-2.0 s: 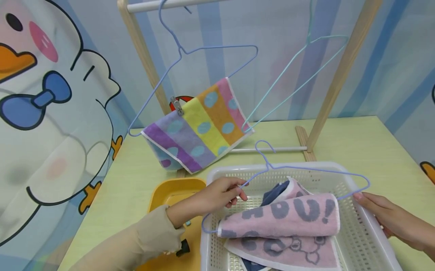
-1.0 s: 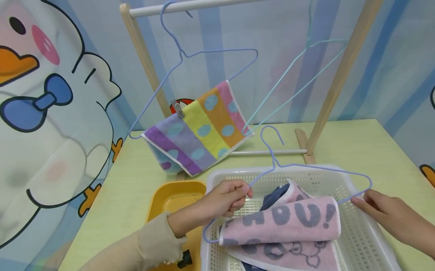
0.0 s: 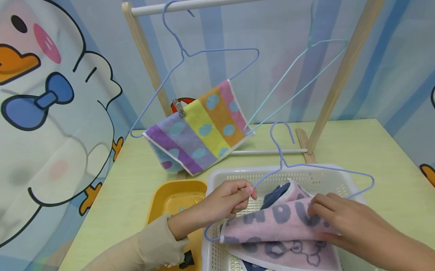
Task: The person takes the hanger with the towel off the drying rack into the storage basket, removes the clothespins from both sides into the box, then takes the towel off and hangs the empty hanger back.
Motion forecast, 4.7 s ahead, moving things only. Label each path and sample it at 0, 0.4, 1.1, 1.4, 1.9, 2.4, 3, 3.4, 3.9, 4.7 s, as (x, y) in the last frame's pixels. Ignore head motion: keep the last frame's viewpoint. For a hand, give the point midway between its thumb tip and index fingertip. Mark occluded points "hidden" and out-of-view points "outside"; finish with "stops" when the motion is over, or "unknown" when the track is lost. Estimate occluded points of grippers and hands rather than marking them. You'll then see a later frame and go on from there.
pink towel with grey letters: (285, 231) (285, 231) (284, 231) (282, 231) (281, 229) (282, 229) (280, 226) stops
right hand: (302, 222) (297, 217) (299, 207) (297, 204) (298, 202) (297, 202) (296, 198) (291, 203) (295, 204) (289, 194)

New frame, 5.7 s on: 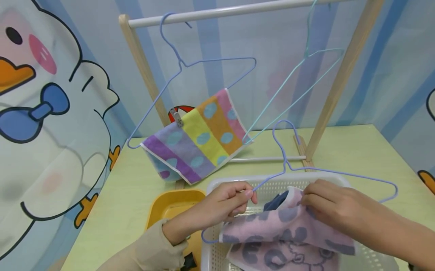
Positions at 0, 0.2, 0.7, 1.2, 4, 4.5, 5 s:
blue wire hanger: (291, 184) (293, 185) (293, 185) (289, 184) (275, 183) (268, 183) (257, 184)
pink towel with grey letters: (289, 232) (290, 229) (293, 224) (296, 217) hidden hidden hidden
left hand: (250, 194) (251, 194) (250, 194) (247, 193) (235, 190) (229, 191) (219, 195)
right hand: (298, 202) (300, 197) (306, 190) (312, 184) unknown

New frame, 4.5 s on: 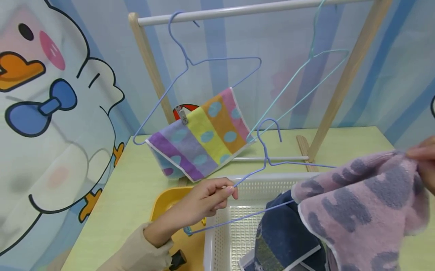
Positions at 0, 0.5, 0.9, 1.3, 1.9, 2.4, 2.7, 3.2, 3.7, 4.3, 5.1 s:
blue wire hanger: (272, 181) (260, 182) (256, 184) (246, 188) (232, 190) (218, 189) (206, 184) (182, 168) (185, 148) (199, 131) (217, 97)
pink towel with grey letters: hidden hidden (301, 225) (304, 233) stops
left hand: (233, 189) (223, 192) (220, 194) (211, 197) (197, 199) (182, 196) (171, 193) (153, 182) (160, 166) (175, 148) (194, 113)

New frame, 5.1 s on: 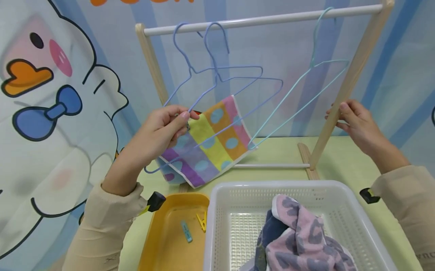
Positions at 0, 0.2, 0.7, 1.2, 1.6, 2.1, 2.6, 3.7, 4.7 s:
blue wire hanger: (219, 104) (226, 90) (238, 73) (244, 87) (247, 90) stops
left hand: (196, 119) (202, 107) (217, 88) (225, 97) (228, 107) (225, 111) (211, 114) (167, 98) (174, 118)

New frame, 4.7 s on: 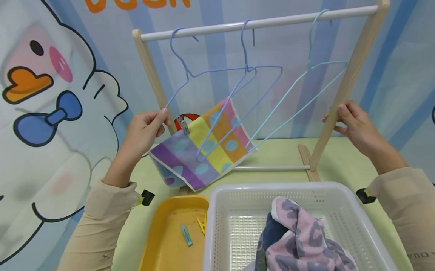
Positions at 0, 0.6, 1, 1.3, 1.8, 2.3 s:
blue wire hanger: (194, 93) (190, 92) (185, 88) (177, 88) (164, 92) hidden
rainbow striped towel with dots: (203, 147) (196, 148) (191, 147) (184, 148) (171, 156) hidden
grey clothespin: (184, 125) (179, 125) (174, 122) (165, 122) (151, 126) hidden
left hand: (172, 121) (167, 119) (161, 115) (151, 115) (137, 118) unknown

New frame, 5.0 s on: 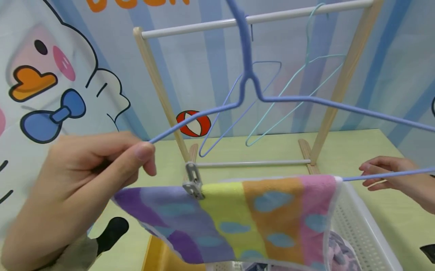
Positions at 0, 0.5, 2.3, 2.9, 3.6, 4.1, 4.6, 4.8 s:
blue wire hanger: (255, 137) (314, 150) (304, 179) (289, 182) (282, 184) (281, 186) stops
rainbow striped towel with dots: (241, 223) (276, 228) (289, 238) (285, 239) stops
grey clothespin: (194, 181) (232, 187) (261, 205) (257, 208) stops
left hand: (153, 160) (197, 167) (241, 190) (242, 186) stops
right hand: (347, 166) (345, 178) (349, 206) (349, 208) (350, 211) stops

